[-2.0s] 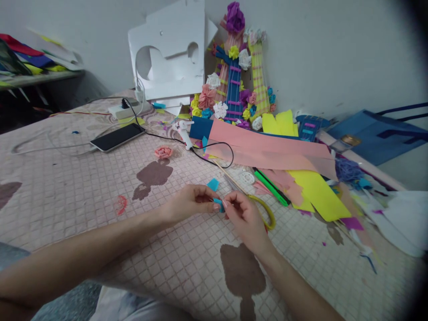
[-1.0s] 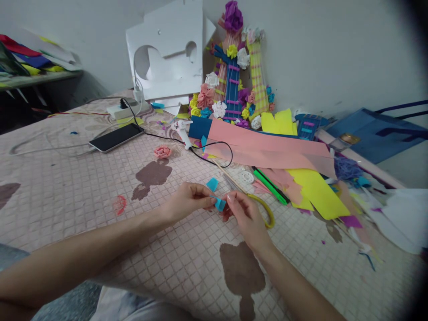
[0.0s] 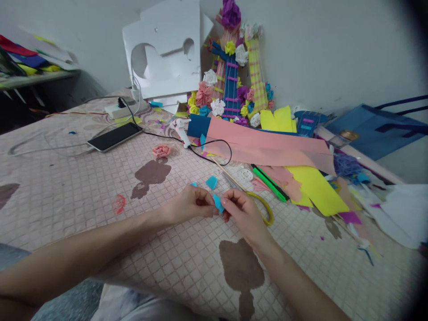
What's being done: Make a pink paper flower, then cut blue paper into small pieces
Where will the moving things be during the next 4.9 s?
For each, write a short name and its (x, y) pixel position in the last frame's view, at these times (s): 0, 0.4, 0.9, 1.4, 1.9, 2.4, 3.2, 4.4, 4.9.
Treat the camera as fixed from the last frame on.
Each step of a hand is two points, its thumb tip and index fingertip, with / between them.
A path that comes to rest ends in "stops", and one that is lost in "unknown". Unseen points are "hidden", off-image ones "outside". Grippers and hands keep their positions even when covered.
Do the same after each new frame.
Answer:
scissors with red and yellow handles: (248, 195) (248, 195) (248, 195) (243, 202) (254, 196) (240, 189) (250, 190) (225, 212) (225, 213)
small folded blue paper piece: (219, 204) (216, 201) (210, 189) (194, 189) (202, 177) (217, 196) (222, 192) (204, 163) (204, 164)
left hand: (219, 214)/(214, 213) (218, 196)/(212, 202) (211, 189)/(205, 192) (200, 194)/(194, 194) (202, 175)/(196, 177) (220, 197)/(212, 199) (222, 190)/(217, 193) (206, 165)/(200, 167) (207, 166)/(201, 167)
right hand: (220, 199)/(224, 205) (216, 200)/(219, 207) (225, 205)/(227, 209) (246, 209)/(256, 205) (251, 200)/(254, 195) (219, 201)/(226, 196) (225, 199)/(229, 194) (212, 215)/(216, 216) (214, 214)/(214, 215)

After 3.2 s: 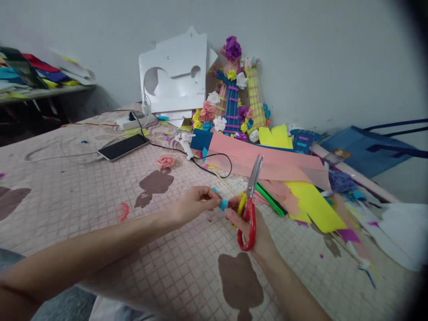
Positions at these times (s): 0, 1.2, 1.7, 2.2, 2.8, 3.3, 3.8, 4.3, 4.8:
scissors with red and yellow handles: (249, 203) (226, 224) (226, 224) (225, 223) (226, 223) (225, 222) (224, 221) (224, 221) (247, 204)
small folded blue paper piece: (223, 204) (208, 176) (208, 177) (208, 177) (208, 177) (207, 176) (207, 176) (205, 176) (200, 171)
left hand: (223, 202)/(218, 205) (209, 178)/(204, 179) (210, 178)/(204, 180) (209, 178)/(204, 180) (209, 178)/(203, 180) (209, 178)/(203, 179) (208, 178)/(202, 179) (209, 178)/(202, 179) (203, 173)/(198, 175)
right hand: (226, 211)/(229, 206) (213, 226)/(217, 228) (215, 226)/(215, 226) (215, 227)/(214, 225) (215, 227)/(213, 224) (216, 221)/(217, 229) (214, 220)/(219, 232) (213, 220)/(219, 234) (247, 210)/(253, 208)

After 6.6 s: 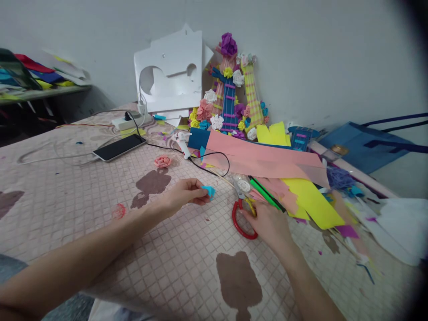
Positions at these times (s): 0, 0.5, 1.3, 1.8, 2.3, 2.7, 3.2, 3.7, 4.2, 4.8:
small folded blue paper piece: (208, 191) (217, 212) stops
left hand: (211, 192)/(203, 193) (223, 215)/(213, 213) (222, 209)/(215, 212) (218, 212)/(215, 206) (213, 218)/(218, 216) (221, 215)/(215, 213) (220, 215)/(216, 207) (220, 214)/(216, 207) (220, 218)/(218, 207) (222, 215)/(215, 217)
right hand: (245, 209)/(254, 213) (227, 212)/(225, 211) (222, 215)/(226, 219) (223, 210)/(226, 219) (222, 212)/(224, 218) (221, 216)/(224, 220) (225, 207)/(223, 218) (225, 207)/(223, 216) (220, 213)/(222, 215) (227, 205)/(223, 214)

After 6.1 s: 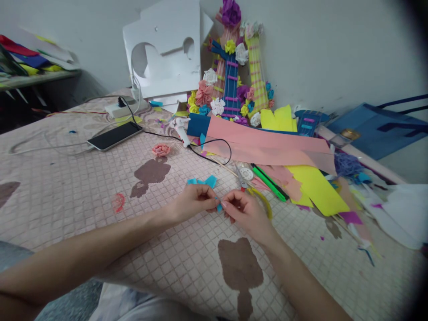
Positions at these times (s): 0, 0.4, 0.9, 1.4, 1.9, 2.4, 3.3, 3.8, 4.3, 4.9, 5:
small folded blue paper piece: (219, 207) (220, 204) (220, 200) (220, 200) (217, 206) (220, 198) (217, 193) (191, 168) stops
small blue paper square: (192, 182) (192, 182) (192, 182) (192, 182) (192, 182) (192, 182) (192, 182) (192, 182) (191, 185) (211, 206) (213, 203)
left hand: (222, 203)/(216, 206) (224, 196)/(217, 207) (226, 209)/(216, 214) (224, 204)/(216, 207) (220, 199)/(215, 204) (224, 202)/(217, 204) (219, 196)/(216, 191) (190, 167)/(190, 167) (192, 186)/(192, 181) (213, 207)/(218, 193) (212, 201)/(217, 189)
right hand: (221, 204)/(225, 208) (223, 201)/(226, 207) (223, 198)/(226, 205) (222, 198)/(225, 205) (220, 202)/(223, 208) (223, 199)/(225, 205) (226, 194)/(229, 203) (226, 195)/(227, 205) (226, 196)/(227, 207) (213, 205)/(217, 208) (215, 203)/(219, 207)

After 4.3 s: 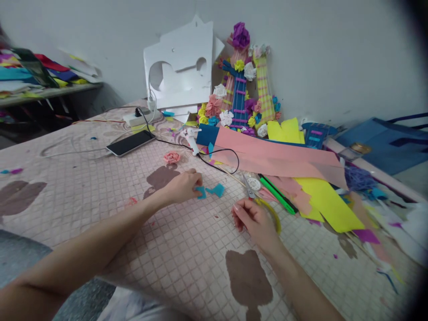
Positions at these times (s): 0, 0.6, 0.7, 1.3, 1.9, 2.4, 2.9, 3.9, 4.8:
small blue paper square: (201, 193) (220, 214) (223, 212) (230, 207) (234, 204) (235, 206) (229, 207) stops
left hand: (200, 194)/(200, 188) (221, 215)/(227, 201) (221, 209)/(225, 198) (229, 212)/(226, 203) (221, 209)/(233, 204) (232, 211)/(228, 211) (232, 211)/(227, 200) (231, 214)/(227, 201) (232, 212)/(227, 212)
right hand: (234, 204)/(235, 216) (222, 213)/(226, 216) (224, 211)/(227, 216) (233, 204)/(234, 210) (236, 203)/(238, 209) (233, 206)/(235, 212) (232, 207)/(232, 213) (229, 210)/(231, 215) (233, 207)/(233, 213)

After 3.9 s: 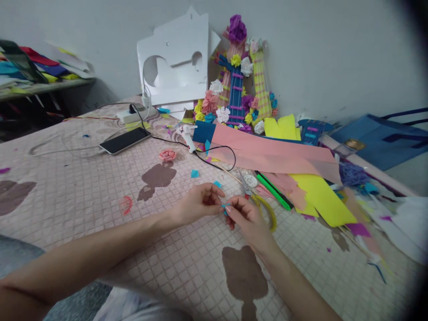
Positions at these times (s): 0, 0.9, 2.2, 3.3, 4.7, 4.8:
left hand: (227, 211)/(224, 198) (228, 209)/(223, 209) (227, 207)/(220, 209) (225, 194)/(221, 208) (228, 209)/(220, 214) (227, 210)/(218, 214)

